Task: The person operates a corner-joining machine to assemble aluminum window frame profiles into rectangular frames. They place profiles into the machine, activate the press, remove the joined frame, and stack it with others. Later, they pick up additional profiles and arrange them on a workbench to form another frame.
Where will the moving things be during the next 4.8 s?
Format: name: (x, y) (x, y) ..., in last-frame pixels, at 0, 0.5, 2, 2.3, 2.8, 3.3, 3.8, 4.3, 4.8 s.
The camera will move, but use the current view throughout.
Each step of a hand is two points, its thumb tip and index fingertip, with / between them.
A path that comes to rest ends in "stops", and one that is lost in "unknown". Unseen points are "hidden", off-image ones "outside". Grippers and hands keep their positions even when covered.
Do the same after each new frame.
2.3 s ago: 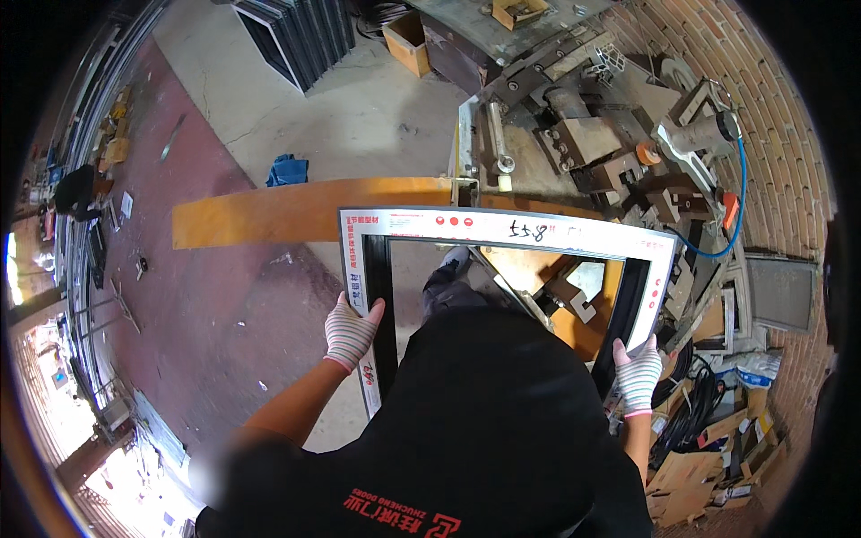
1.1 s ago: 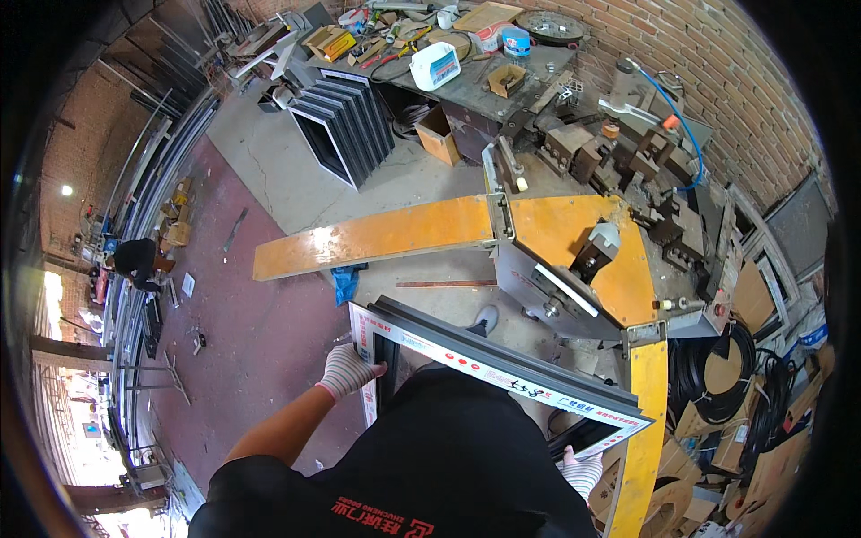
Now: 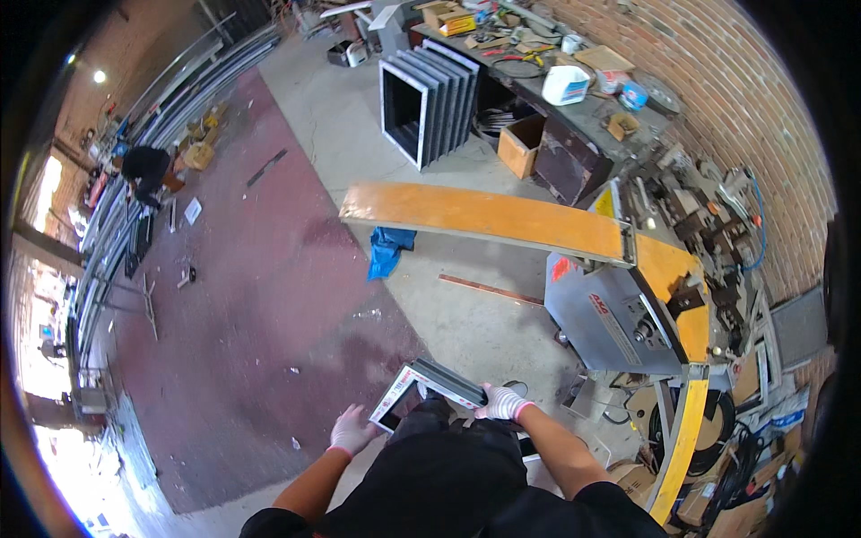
rectangular aluminum window frame: (428, 401) (420, 409) (431, 415) (412, 415) (346, 350) (303, 270) (309, 205) (329, 152) (351, 126)
left hand: (374, 427)/(362, 409) (374, 514)/(367, 513) outside (303, 506)/(305, 506) (244, 423)/(248, 426) (209, 352)/(210, 356) (205, 284)/(205, 291) (241, 251)/(241, 256) (235, 159)/(229, 162)
right hand: (477, 416)/(482, 390) (448, 413)/(444, 397) (454, 428)/(461, 399) (415, 431)/(422, 405) (335, 334)/(356, 342) (304, 237)/(319, 259) (316, 173)/(322, 197) (331, 128)/(338, 144) (354, 106)/(361, 120)

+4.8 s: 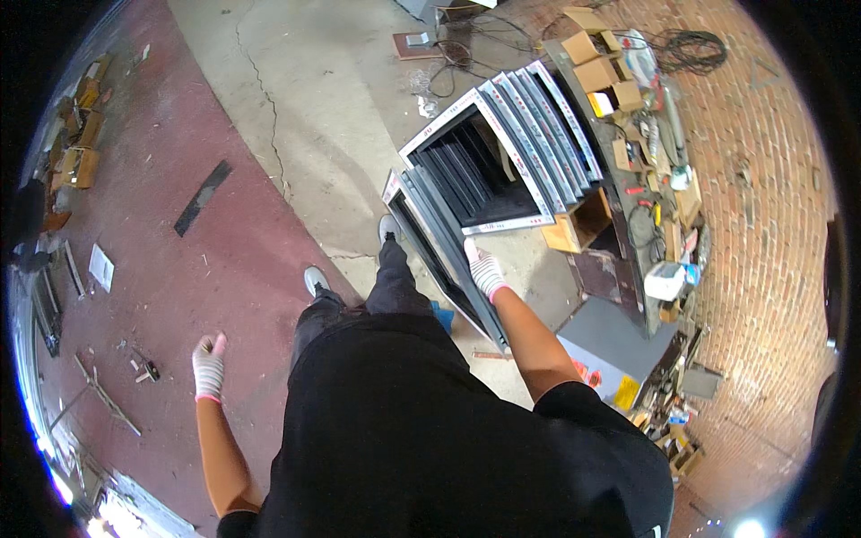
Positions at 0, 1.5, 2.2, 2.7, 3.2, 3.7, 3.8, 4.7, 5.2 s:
rectangular aluminum window frame: (444, 258) (476, 179) (457, 170) (457, 170) (457, 170) hidden hidden hidden hidden
left hand: (224, 340)/(219, 353) (276, 352)/(274, 350) (286, 375)/(283, 376) (273, 425)/(275, 424) (249, 431)/(258, 431) (227, 417)/(230, 416) (208, 414)/(211, 412) (100, 400)/(105, 402) (125, 414)/(134, 416)
right hand: (467, 242)/(464, 255) (480, 165)/(491, 165) (409, 229)/(415, 226) (310, 252)/(318, 239) (223, 250)/(234, 235) (92, 288)/(97, 277) (97, 285)/(103, 274) (81, 263)/(88, 260) (83, 277)/(87, 278)

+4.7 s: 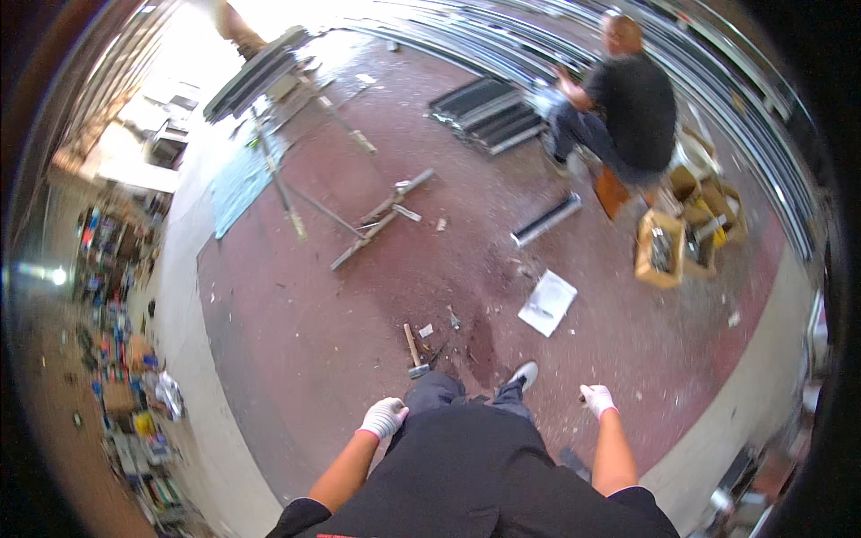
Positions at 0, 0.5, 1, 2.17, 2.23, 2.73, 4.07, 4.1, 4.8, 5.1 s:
left hand: (407, 410)/(401, 408) (378, 392)/(373, 396) (333, 357)/(335, 365) (241, 333)/(243, 341) (233, 324)/(235, 334) (226, 273)/(227, 279) (238, 184)/(239, 188) (238, 183)/(239, 187) (231, 157)/(233, 158) (235, 113)/(235, 109)
right hand: (582, 388)/(580, 398) (558, 344)/(554, 341) (417, 239)/(419, 225) (298, 195)/(301, 179) (298, 190)/(303, 175) (280, 156)/(284, 144) (283, 89)/(289, 94) (283, 90)/(289, 94) stops

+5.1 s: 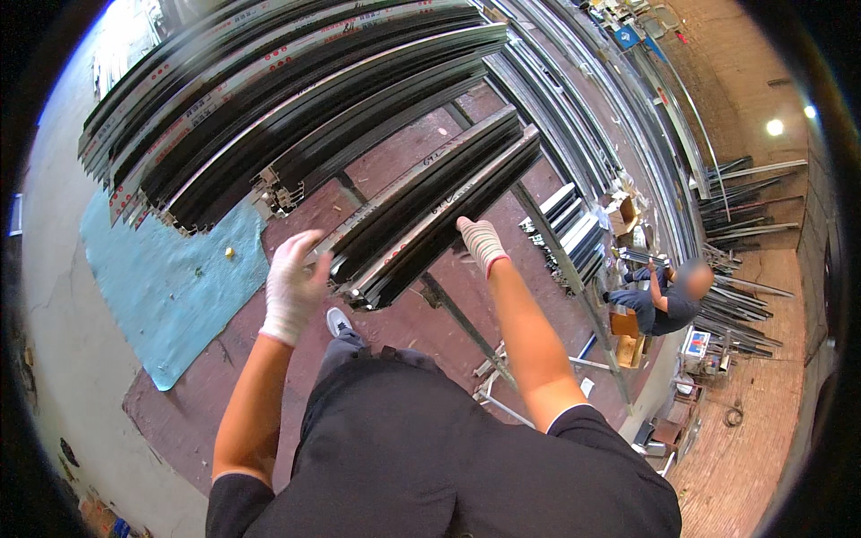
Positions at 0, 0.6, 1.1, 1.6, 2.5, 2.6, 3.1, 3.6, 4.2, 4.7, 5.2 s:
black aluminum profile with white film: (448, 215) (449, 216) (452, 217) (453, 216) (400, 251) (386, 263) (352, 296) (303, 328) (276, 371) (257, 466) (266, 426)
black aluminum profile with white film: (417, 190) (419, 188) (427, 186) (425, 187) (416, 175) (417, 176) (413, 173) (414, 167) (410, 172) (412, 178) (460, 218)
left hand: (325, 261)/(316, 238) (368, 244)/(347, 210) (375, 236)/(356, 215) (369, 226)/(347, 212) (350, 217)/(330, 200) (350, 217)/(330, 200) (355, 214)/(329, 196) (360, 210)/(334, 190) (372, 215)/(345, 194) (365, 212)/(343, 192) (426, 186)/(416, 137)
right hand: (459, 218)/(458, 230) (463, 219)/(464, 235) (461, 223)/(463, 236) (458, 221)/(467, 227) (375, 279)/(384, 290) (361, 295)/(364, 312) (312, 337)/(310, 357) (244, 401)/(253, 417) (231, 471)/(235, 471) (263, 504)/(271, 512) (283, 470)/(282, 466)

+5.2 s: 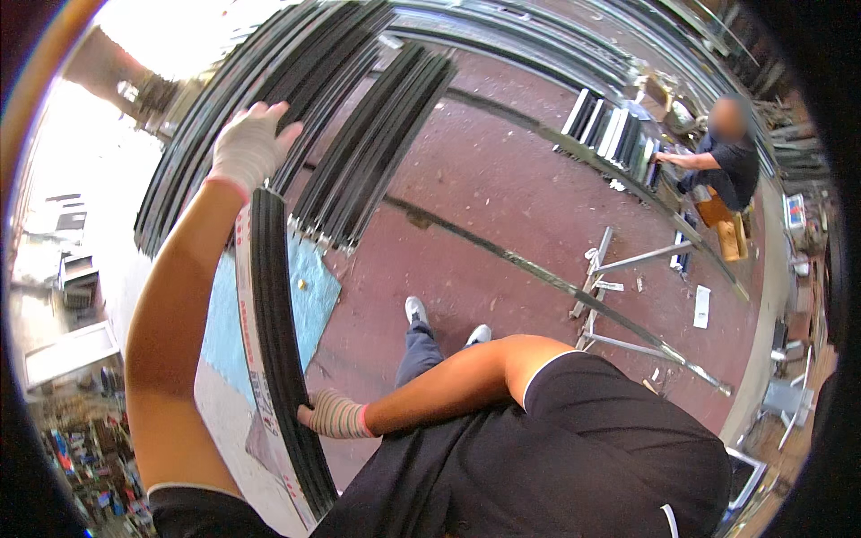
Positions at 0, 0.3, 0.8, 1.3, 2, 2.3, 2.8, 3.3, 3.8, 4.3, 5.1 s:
black aluminum profile with white film: (276, 363) (367, 243) (583, 221) (593, 225) (593, 225) (593, 225) (593, 225) (593, 225) (593, 225) (600, 225) (617, 225)
black aluminum profile with white film: (352, 132) (352, 132) (352, 132) (361, 126) (382, 88) (455, 139) (578, 291) (657, 299) (661, 295) (675, 299) (678, 287)
left hand: (295, 125)/(280, 106) (290, 151)/(277, 115) (328, 217)/(315, 190) (351, 167)/(329, 159) (340, 153)/(324, 138) (384, 172)/(381, 130) (513, 254)/(546, 217) (556, 300)/(573, 268) (509, 302)/(501, 277) (542, 302)/(521, 283) (557, 308)/(532, 289)
right hand: (299, 409)/(309, 413) (379, 268)/(385, 265) (594, 233)/(597, 237) (618, 255)/(633, 247) (628, 301)/(645, 288) (602, 248)/(629, 222) (596, 360)/(628, 340) (642, 354)/(647, 354) (647, 328)/(657, 334) (629, 357)/(639, 360) (625, 356)/(643, 359)

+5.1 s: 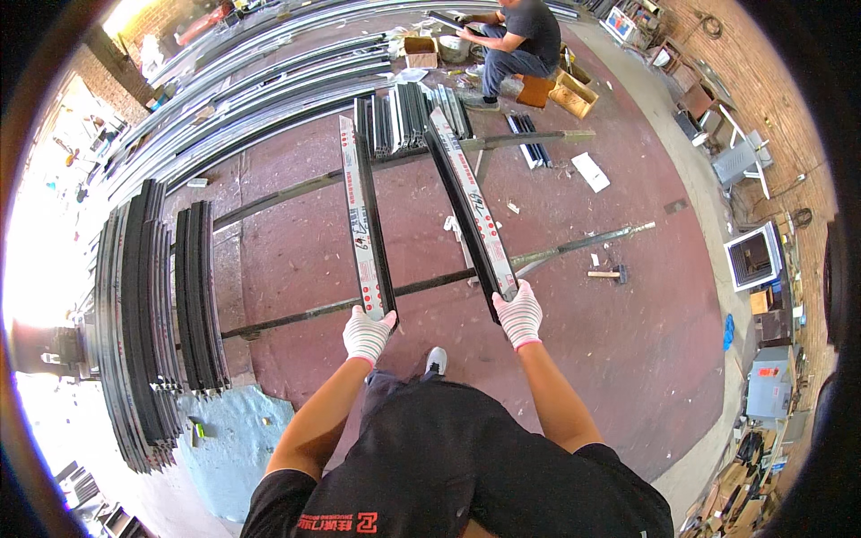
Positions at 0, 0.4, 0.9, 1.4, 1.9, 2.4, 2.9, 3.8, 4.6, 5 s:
black aluminum profile with white film: (365, 222) (361, 222) (354, 232) (350, 235) (357, 239) (346, 246) stops
black aluminum profile with white film: (472, 208) (473, 211) (470, 212) (469, 213) (503, 201) (507, 210) (499, 212) stops
left hand: (393, 315)/(366, 316) (395, 315)/(370, 317) (378, 314)/(368, 317) (363, 297)/(369, 309) (366, 296)/(362, 308) (343, 372)/(331, 373) (368, 447)/(365, 446) (451, 414)/(436, 408) (636, 323)/(635, 317) (657, 231)/(649, 231)
right hand: (496, 296)/(520, 282) (502, 286)/(524, 281) (496, 282)/(512, 283) (494, 281)/(505, 285) (517, 258)/(520, 263) (525, 255)/(528, 261) (543, 390)/(546, 391) (592, 463)/(591, 459) (622, 426)/(618, 423) (657, 410)/(655, 409)

